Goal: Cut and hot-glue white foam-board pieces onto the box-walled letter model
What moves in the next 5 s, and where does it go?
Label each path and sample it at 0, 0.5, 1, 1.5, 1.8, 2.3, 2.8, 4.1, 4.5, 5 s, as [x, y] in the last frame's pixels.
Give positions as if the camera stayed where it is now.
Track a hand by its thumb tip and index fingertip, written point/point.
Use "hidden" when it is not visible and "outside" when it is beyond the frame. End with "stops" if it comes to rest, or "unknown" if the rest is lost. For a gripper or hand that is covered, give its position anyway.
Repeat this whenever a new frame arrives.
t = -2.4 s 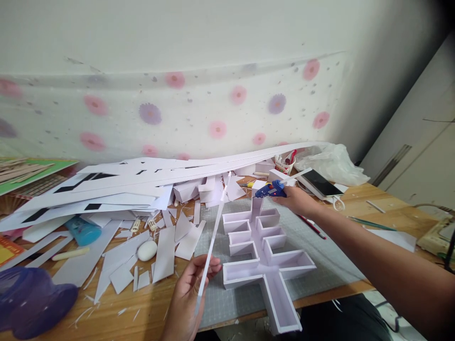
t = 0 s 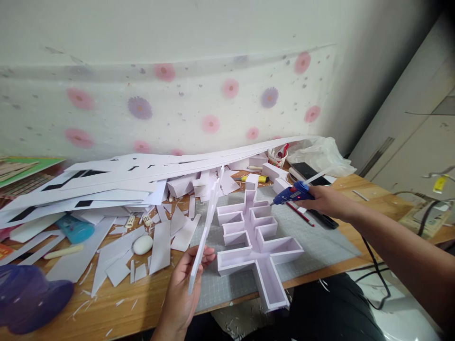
blue hot glue gun: [294, 193] [266, 193] [265, 193] [236, 195] [234, 195] [235, 200] [243, 202] [264, 207] [256, 212] [246, 217]
flat white foam-board character cutout: [209, 218] [205, 218] [204, 219] [202, 218] [202, 217] stops
right hand: [295, 202]/[301, 204] [267, 202]/[272, 203] [267, 201]/[270, 201] [238, 203]/[242, 201] [236, 203]/[240, 200] [234, 209]/[244, 207] [246, 212]/[249, 210] [270, 216]/[271, 216] [260, 223]/[262, 221] [250, 230]/[250, 225]

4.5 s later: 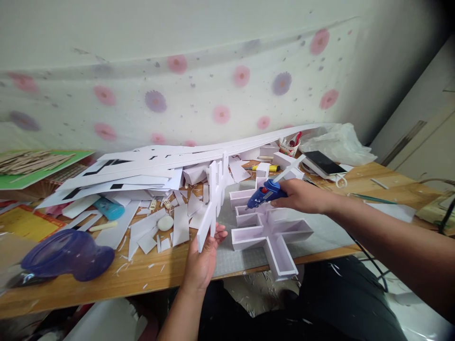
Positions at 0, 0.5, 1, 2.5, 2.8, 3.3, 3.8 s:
blue hot glue gun: [267, 193] [258, 198] [274, 196] [265, 211] [253, 212] [254, 212] [257, 221]
right hand: [271, 203]/[273, 202] [262, 209]/[261, 205] [279, 206]/[279, 205] [272, 222]/[275, 220] [258, 223]/[259, 218] [260, 222]/[263, 220] [265, 233]/[271, 234]

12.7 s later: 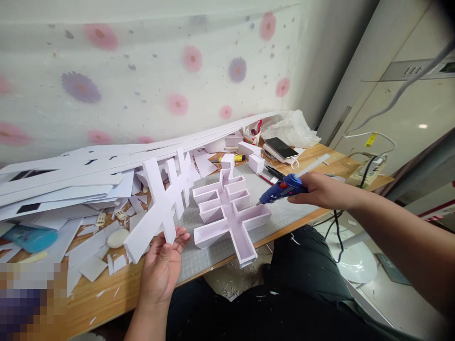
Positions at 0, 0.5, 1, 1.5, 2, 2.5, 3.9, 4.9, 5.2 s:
blue hot glue gun: [284, 189] [267, 190] [261, 183] [256, 177] [249, 169] [247, 165] [243, 164] [245, 156] [244, 156]
right hand: [287, 200]/[284, 197] [271, 202]/[267, 198] unknown

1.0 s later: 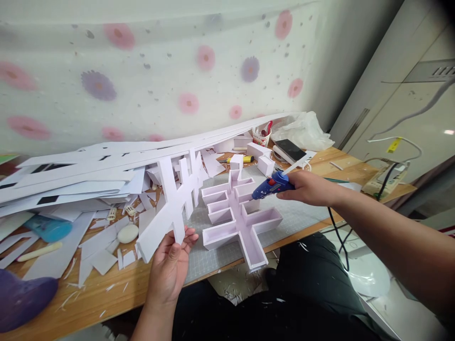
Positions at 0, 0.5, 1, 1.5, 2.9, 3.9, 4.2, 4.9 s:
blue hot glue gun: [273, 186] [267, 179] [261, 171] [258, 166] [254, 165] [255, 158] [255, 157] [243, 169]

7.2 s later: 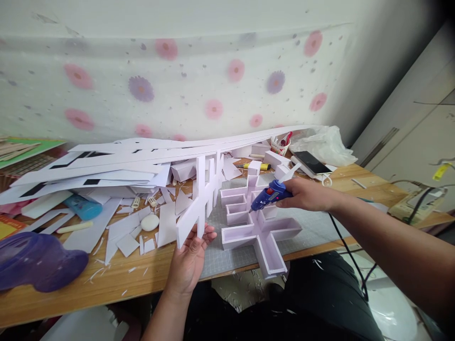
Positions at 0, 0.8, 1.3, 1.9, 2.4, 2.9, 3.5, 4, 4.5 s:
blue hot glue gun: [271, 195] [279, 204] [284, 213] [321, 199] [371, 205] [351, 215] stops
flat white foam-board character cutout: [203, 194] [205, 193] [205, 192] [207, 193] [198, 193] [204, 191] [246, 206] [259, 217] [260, 216]
left hand: [198, 236]/[202, 225] [200, 237]/[203, 225] [200, 237]/[204, 226] [199, 237]/[202, 226] [201, 232]/[201, 222] [207, 229]/[203, 222] [222, 242]/[216, 226] [232, 244]/[234, 230] [229, 239]/[233, 226]
right hand: [276, 204]/[272, 203] [286, 217]/[278, 214] [293, 225]/[286, 223] [324, 215]/[313, 210] [367, 213]/[359, 210] [362, 223]/[355, 211] [332, 229]/[324, 204] [304, 233]/[293, 222] [300, 231]/[290, 220]

